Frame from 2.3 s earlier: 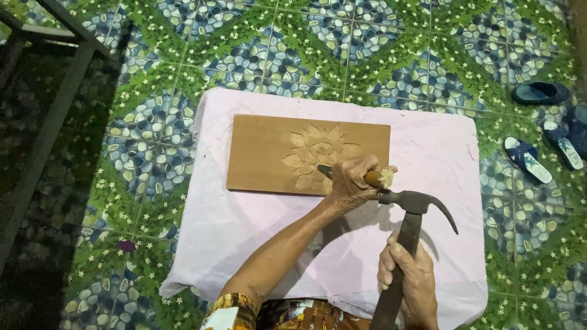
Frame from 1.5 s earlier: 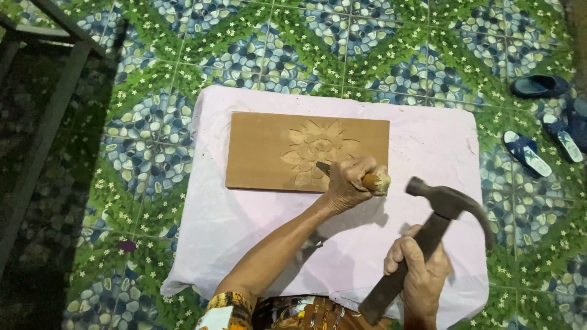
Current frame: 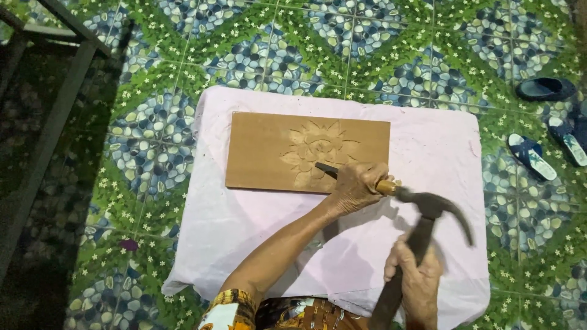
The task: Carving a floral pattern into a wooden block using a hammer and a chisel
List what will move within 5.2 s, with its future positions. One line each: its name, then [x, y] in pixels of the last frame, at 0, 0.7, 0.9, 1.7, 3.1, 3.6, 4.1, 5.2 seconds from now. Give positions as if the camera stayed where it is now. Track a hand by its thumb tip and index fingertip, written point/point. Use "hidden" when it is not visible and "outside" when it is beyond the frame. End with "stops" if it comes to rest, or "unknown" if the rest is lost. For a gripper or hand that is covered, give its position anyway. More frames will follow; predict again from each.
claw hammer: [419, 240] [413, 238] [418, 239] [431, 249] [383, 226] [384, 224] [380, 222] [376, 216]
wooden-handled chisel: [358, 179] [350, 182] [351, 183] [296, 196] [285, 147] [313, 168] [295, 145] [297, 138]
left hand: [394, 180]/[377, 183] [381, 189]/[372, 188] [375, 192]/[373, 191] [324, 186]/[329, 164] [314, 159]/[316, 146] [325, 164]/[329, 160] [319, 131]/[326, 139] [303, 141]/[305, 129]
right hand: [403, 245]/[403, 238] [397, 245]/[396, 241] [402, 244]/[400, 240] [416, 250]/[413, 246] [370, 217]/[370, 222] [371, 218]/[372, 222] [368, 217]/[368, 221] [363, 205]/[365, 210]

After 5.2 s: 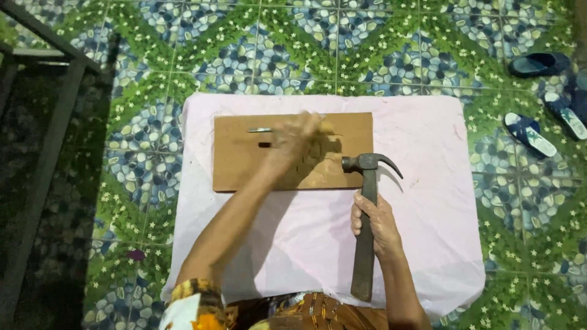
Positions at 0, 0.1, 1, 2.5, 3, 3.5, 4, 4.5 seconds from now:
claw hammer: [369, 204] [369, 201] [370, 195] [371, 197] [375, 198] [402, 202] [399, 206] [394, 208]
wooden-handled chisel: [290, 129] [280, 121] [285, 153] [293, 222] [326, 189] [327, 163] [322, 162] [319, 163]
small white and blue cloth: hidden hidden hidden [318, 209] [313, 218] [307, 230] stops
left hand: [296, 132]/[298, 120] [304, 132]/[304, 118] [315, 156]/[313, 146] [316, 223]/[308, 217] [355, 207]/[348, 190] [356, 172]/[349, 160] [348, 171]/[345, 161] [346, 173]/[341, 164]
right hand: [356, 193]/[358, 198] [357, 193]/[359, 197] [359, 189]/[361, 191] [360, 190]/[363, 194] [366, 190]/[369, 194] [387, 204]/[388, 199] [380, 210]/[380, 206] [377, 210]/[378, 205]

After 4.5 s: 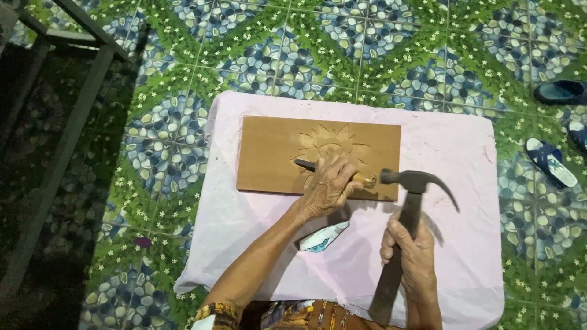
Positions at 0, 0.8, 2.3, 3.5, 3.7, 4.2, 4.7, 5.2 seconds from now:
claw hammer: [408, 222] [408, 233] [396, 265] [379, 262] [390, 268] [377, 263] [370, 259] [383, 263]
wooden-handled chisel: [335, 172] [339, 177] [334, 193] [328, 191] [328, 192] [325, 192] [323, 189] [323, 187]
left hand: [361, 184]/[356, 175] [367, 192]/[362, 180] [356, 191]/[342, 203] [352, 195]/[338, 205] [350, 194]/[336, 205] [348, 197]/[336, 205] [348, 195]/[335, 203] [347, 191]/[335, 200]
right hand: [391, 223]/[392, 217] [393, 236]/[393, 231] [374, 271]/[378, 264] [364, 273]/[372, 260] [366, 273]/[372, 266] [359, 273]/[364, 269] [357, 272]/[361, 266] [360, 270]/[366, 260]

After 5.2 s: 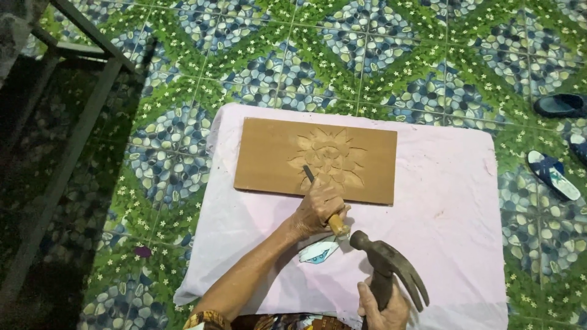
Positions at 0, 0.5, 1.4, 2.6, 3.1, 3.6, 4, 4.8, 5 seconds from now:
claw hammer: [382, 280] [368, 270] [366, 262] [417, 233] [406, 227] [410, 230] stops
wooden-handled chisel: [324, 201] [322, 201] [320, 195] [232, 205] [281, 161] [361, 191] [360, 184] [359, 180] [354, 177]
carved wooden block: [316, 159] [316, 159] [316, 159] [314, 183] stops
left hand: [347, 205]/[335, 214] [347, 209]/[333, 215] [348, 209]/[334, 214] [240, 213]/[240, 197] [305, 167]/[296, 152] [383, 197]/[380, 184] [383, 189]/[376, 174] [391, 183]/[376, 174] [385, 181]/[374, 169]
right hand: [360, 287]/[365, 277] [353, 283]/[356, 280] [355, 278]/[358, 274] [405, 230]/[404, 218] [396, 218]/[395, 217] [401, 218]/[399, 217] stops

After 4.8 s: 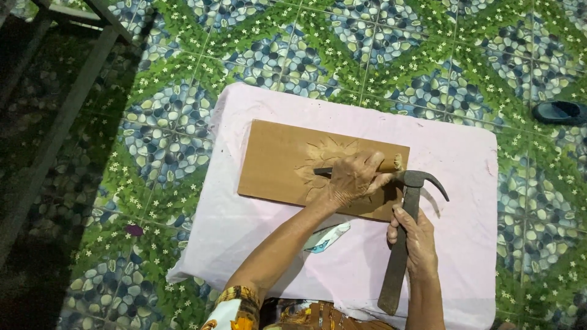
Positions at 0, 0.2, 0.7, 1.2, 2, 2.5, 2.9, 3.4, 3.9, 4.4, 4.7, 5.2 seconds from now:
claw hammer: [408, 218] [408, 219] [408, 217] [409, 214] [428, 195] [428, 195] [427, 195] [443, 194] [434, 196] [451, 192] [451, 191] [454, 184]
left hand: [390, 172]/[376, 163] [386, 170]/[376, 158] [372, 160]/[366, 162] [379, 162]/[370, 159] [371, 160]/[371, 151] [373, 162]/[370, 156] [375, 161]/[373, 155] [381, 164]/[375, 155] [379, 162]/[375, 154] [379, 161]/[375, 154] [377, 162]/[375, 151] [373, 162]/[375, 146]
right hand: [399, 208]/[397, 208] [399, 208]/[397, 206] [399, 207]/[398, 206] [400, 203]/[399, 207] [414, 196]/[414, 186] [413, 195]/[414, 187] [412, 195]/[412, 187] [425, 194]/[425, 184] [423, 194]/[420, 188] [433, 190]/[432, 184] [433, 189]/[433, 184] [435, 185]/[435, 178]

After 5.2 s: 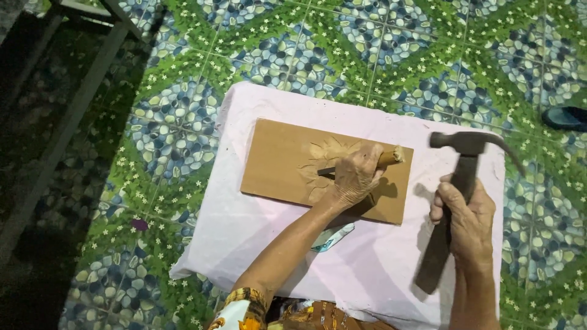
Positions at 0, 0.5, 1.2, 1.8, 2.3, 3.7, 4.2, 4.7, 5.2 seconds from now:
claw hammer: [460, 188] [445, 190] [443, 196] [449, 195] [438, 201] [416, 203] [412, 198] [452, 209] [419, 233]
wooden-handled chisel: [361, 163] [360, 164] [360, 164] [358, 163] [354, 166] [343, 168] [223, 173] [273, 177] [320, 193]
carved wooden block: [327, 171] [327, 171] [327, 171] [327, 171] [327, 171] [327, 171] [312, 165] [356, 172] [360, 178]
left hand: [379, 165]/[381, 149] [378, 164]/[378, 151] [377, 163]/[378, 152] [378, 164]/[377, 155] [375, 160]/[373, 157] [372, 172]/[365, 165] [246, 163]/[234, 146] [293, 175]/[287, 163] [343, 208]/[346, 183]
right hand: [441, 188]/[441, 181] [429, 191]/[430, 187] [430, 191]/[429, 189] [435, 192]/[434, 190] [426, 197]/[426, 198] [406, 197]/[410, 203] [396, 186]/[399, 180] [437, 195]/[439, 192] [417, 215]/[411, 217]

